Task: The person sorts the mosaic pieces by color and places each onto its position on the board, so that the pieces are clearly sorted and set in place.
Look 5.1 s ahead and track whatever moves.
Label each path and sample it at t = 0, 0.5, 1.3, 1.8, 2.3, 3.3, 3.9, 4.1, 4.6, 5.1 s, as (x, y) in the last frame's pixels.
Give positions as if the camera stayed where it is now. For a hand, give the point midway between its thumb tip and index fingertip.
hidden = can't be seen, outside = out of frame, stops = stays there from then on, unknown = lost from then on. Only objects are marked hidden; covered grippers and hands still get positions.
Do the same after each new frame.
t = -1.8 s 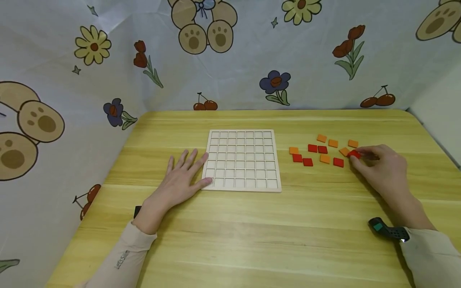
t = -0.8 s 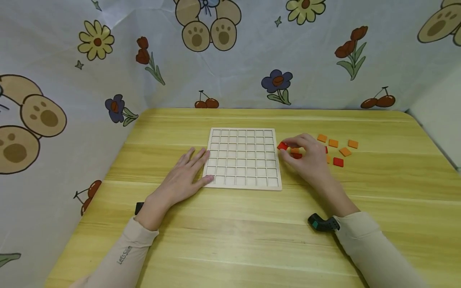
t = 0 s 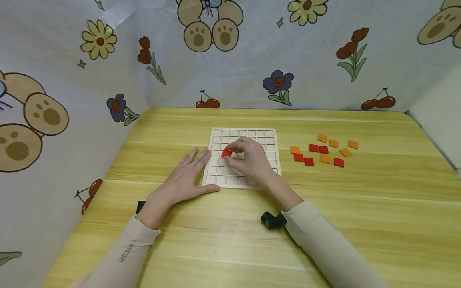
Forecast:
red square tile: (298, 158) (298, 158) (298, 158) (298, 158) (298, 158) (297, 158) (291, 155) (283, 154) (257, 153) (234, 158)
right hand: (230, 155) (226, 162) (235, 163) (265, 159) (299, 156) (304, 157) (296, 155) (289, 154) (262, 154) (237, 158)

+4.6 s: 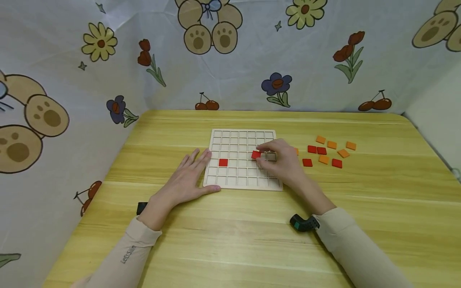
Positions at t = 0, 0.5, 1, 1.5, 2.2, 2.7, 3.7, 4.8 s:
red square tile: (256, 154) (233, 159) (232, 163) stops
red square tile: (307, 162) (307, 162) (307, 162) (307, 162) (307, 162) (307, 162) (307, 162) (269, 157)
right hand: (261, 154) (237, 159) (236, 165) (237, 164) (263, 159) (298, 158) (311, 162) (273, 159)

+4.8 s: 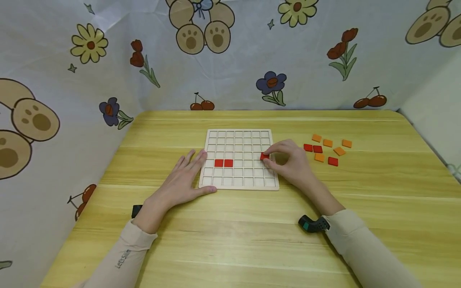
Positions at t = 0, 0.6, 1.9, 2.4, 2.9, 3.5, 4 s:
red square tile: (264, 157) (240, 161) stops
right hand: (268, 158) (243, 162) (242, 166) (257, 157) (291, 151) (315, 148) (312, 149)

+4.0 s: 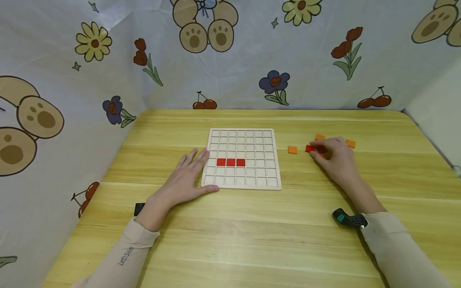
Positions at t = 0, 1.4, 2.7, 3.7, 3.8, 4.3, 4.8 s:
red square tile: (310, 149) (281, 154) (250, 163) stops
right hand: (315, 149) (286, 156) (255, 166) (295, 149) (302, 149) (325, 148) (323, 149)

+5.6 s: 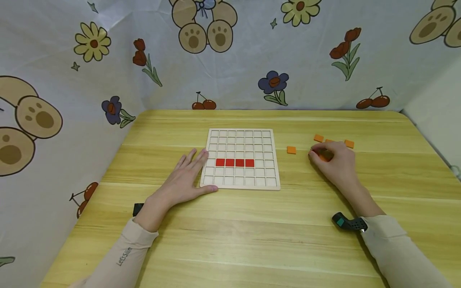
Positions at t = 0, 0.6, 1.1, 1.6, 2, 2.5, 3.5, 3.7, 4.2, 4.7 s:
red square tile: (312, 152) (308, 153) (277, 158) (264, 162) (263, 163) (259, 164) stops
right hand: (315, 151) (308, 152) (278, 158) (265, 163) (266, 164) (264, 165) (310, 157) (322, 156) (336, 156) (335, 158)

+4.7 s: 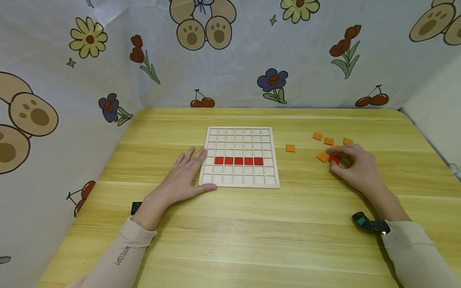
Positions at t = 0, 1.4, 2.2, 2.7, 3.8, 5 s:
red square tile: (334, 159) (289, 159) (268, 161) stops
orange square tile: (290, 148) (290, 148) (290, 148) hidden (288, 149) (278, 151)
right hand: (334, 157) (291, 158) (269, 162) (272, 163) (291, 148) (280, 151)

